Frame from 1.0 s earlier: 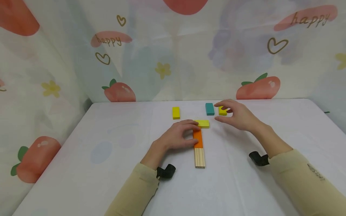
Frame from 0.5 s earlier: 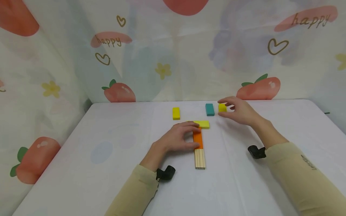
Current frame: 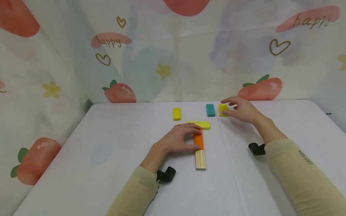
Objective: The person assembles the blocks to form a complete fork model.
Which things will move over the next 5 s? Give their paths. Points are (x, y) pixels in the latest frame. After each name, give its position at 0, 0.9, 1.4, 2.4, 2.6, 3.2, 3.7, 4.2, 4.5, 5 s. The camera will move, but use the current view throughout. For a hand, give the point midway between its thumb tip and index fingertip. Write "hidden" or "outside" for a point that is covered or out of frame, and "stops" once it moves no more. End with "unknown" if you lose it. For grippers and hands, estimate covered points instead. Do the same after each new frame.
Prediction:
small yellow block: (223, 110) (223, 110) (222, 110) (222, 110) (222, 111) (219, 113) (218, 113) (216, 114) (214, 114) (213, 115)
right hand: (226, 108) (227, 112) (227, 112) (227, 112) (227, 112) (224, 113) (222, 114) (220, 114) (219, 114) unknown

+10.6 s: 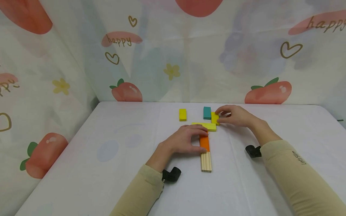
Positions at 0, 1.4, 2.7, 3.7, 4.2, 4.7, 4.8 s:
right hand: (222, 118) (221, 118) (219, 114) (214, 112) stops

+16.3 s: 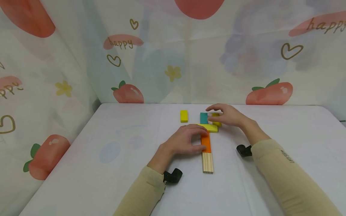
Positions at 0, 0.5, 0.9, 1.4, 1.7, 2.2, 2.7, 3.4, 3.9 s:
left hand: (213, 141) (211, 136) (208, 131) (204, 126) (202, 123) (197, 118) (195, 116) stops
right hand: (213, 115) (216, 116) (216, 117) (217, 118) (217, 120) (214, 122) (212, 124) stops

